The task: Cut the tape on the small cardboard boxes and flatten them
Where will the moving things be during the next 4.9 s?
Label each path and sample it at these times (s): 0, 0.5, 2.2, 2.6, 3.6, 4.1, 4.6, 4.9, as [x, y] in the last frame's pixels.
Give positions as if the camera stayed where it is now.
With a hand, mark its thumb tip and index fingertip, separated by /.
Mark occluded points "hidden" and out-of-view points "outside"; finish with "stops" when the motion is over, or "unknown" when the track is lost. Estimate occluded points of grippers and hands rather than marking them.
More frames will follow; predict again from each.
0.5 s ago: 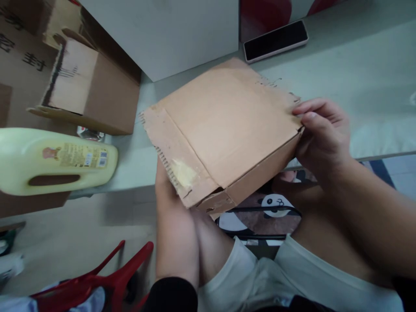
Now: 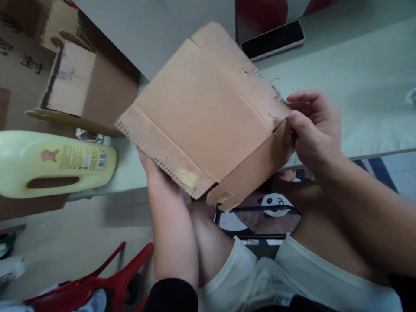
small brown cardboard box: [208, 117] [208, 115] hidden outside stops
small brown cardboard box: [88, 87] [88, 87] [88, 87] [88, 87] [108, 95] [222, 138] [227, 141] [223, 121]
right hand: [287, 117]/[288, 102] [280, 107]/[281, 104] unknown

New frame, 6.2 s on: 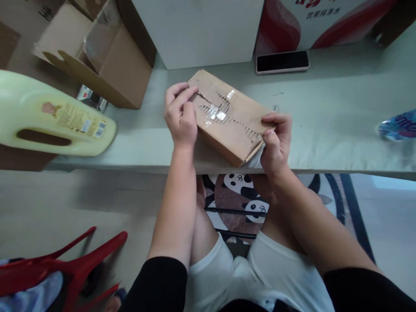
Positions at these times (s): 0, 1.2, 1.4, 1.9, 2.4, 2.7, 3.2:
small brown cardboard box: [228, 117] [238, 48] [253, 64] [254, 92] [264, 86] [243, 115] [238, 118]
left hand: [188, 98]/[196, 89] [194, 98]/[208, 111] [219, 120]/[220, 127] [221, 131]/[220, 131] [207, 103]/[204, 93] [206, 104]/[208, 86] [195, 105]/[206, 98]
right hand: [266, 132]/[261, 122] [250, 149]/[266, 104] [265, 143]/[283, 103] [281, 139]/[275, 108] [270, 138]/[264, 118] [263, 142]/[255, 126] [260, 143]/[252, 123]

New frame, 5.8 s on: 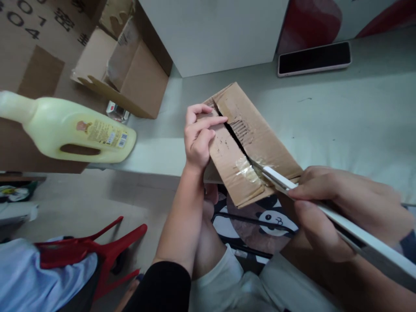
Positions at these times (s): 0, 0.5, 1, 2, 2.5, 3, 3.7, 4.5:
small brown cardboard box: [247, 146] [248, 144] [245, 143] [224, 139] [251, 130] [252, 114] [252, 115] [252, 111]
white utility knife: [318, 208] [335, 201] [386, 135] [283, 125] hidden hidden hidden hidden
left hand: [214, 123]/[225, 121] [212, 121]/[214, 108] [212, 125]/[209, 113] [174, 125]/[180, 119] [184, 119]/[197, 109] [177, 116]/[190, 102] [196, 114]/[201, 106] [205, 114]/[198, 107]
right hand: [293, 201]/[294, 207] [326, 200]/[323, 215] unknown

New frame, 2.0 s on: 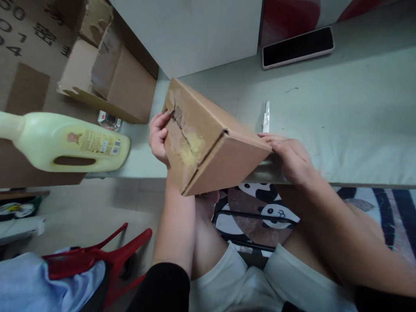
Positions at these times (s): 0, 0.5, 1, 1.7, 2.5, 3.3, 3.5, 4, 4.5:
small brown cardboard box: [211, 139] [234, 127] [233, 111] [236, 112] [235, 108] [232, 109] [225, 116] [188, 106] [185, 102]
white utility knife: [266, 120] hidden hidden hidden hidden hidden hidden [269, 126] [260, 142]
left hand: [161, 129]/[166, 122] [169, 121]/[181, 111] [160, 119]/[174, 104] [180, 116]/[186, 107] [189, 115]/[184, 109] [189, 115]/[173, 109] [180, 113]/[175, 115] [155, 115]/[155, 122] [163, 109]/[157, 114]
right hand: [267, 143]/[256, 158] [310, 138]/[277, 115] [274, 150]/[291, 103] [260, 152]/[278, 111] [261, 145]/[273, 122] [268, 140]/[281, 119] [275, 134]/[293, 109] [272, 139]/[271, 134] [263, 148]/[257, 140]

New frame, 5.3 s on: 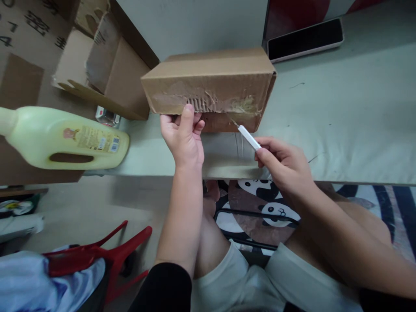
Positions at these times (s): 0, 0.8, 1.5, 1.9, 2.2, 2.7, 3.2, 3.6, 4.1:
small brown cardboard box: [209, 89] [211, 88] [209, 88] [216, 85] [210, 87] [199, 89] [196, 92] [196, 93] [246, 110]
white utility knife: [250, 140] [249, 136] [248, 140] [251, 138] [250, 135] [268, 128] [284, 114] [294, 106] hidden
left hand: [186, 98]/[178, 102] [188, 99]/[180, 105] [185, 97]/[177, 102] [195, 100]/[182, 104] [189, 100]/[178, 104] [176, 104]/[168, 107] [163, 104]/[163, 110] [168, 105]/[171, 107] [168, 106]/[180, 110]
right hand: [255, 149]/[247, 148] [257, 144]/[249, 145] [252, 153]/[246, 151] [254, 151]/[247, 148] [255, 151]/[248, 150] [266, 144]/[259, 143] unknown

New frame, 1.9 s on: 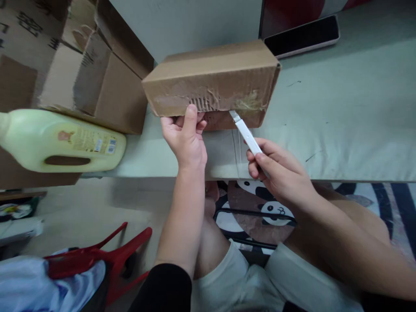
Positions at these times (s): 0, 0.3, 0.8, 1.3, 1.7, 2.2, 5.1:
small brown cardboard box: [211, 85] [206, 87] [195, 90] [193, 92] [191, 94] [244, 110] [233, 126]
white utility knife: [248, 139] [247, 136] [265, 129] [281, 114] [291, 105] hidden hidden
left hand: [191, 100]/[178, 105] [185, 101]/[174, 105] [172, 105]/[163, 108] [158, 105]/[159, 111] [164, 106]/[167, 108] [164, 107]/[176, 111] [140, 109]/[168, 100]
right hand: [252, 151]/[245, 148] [252, 151]/[245, 151] [263, 145]/[257, 143] unknown

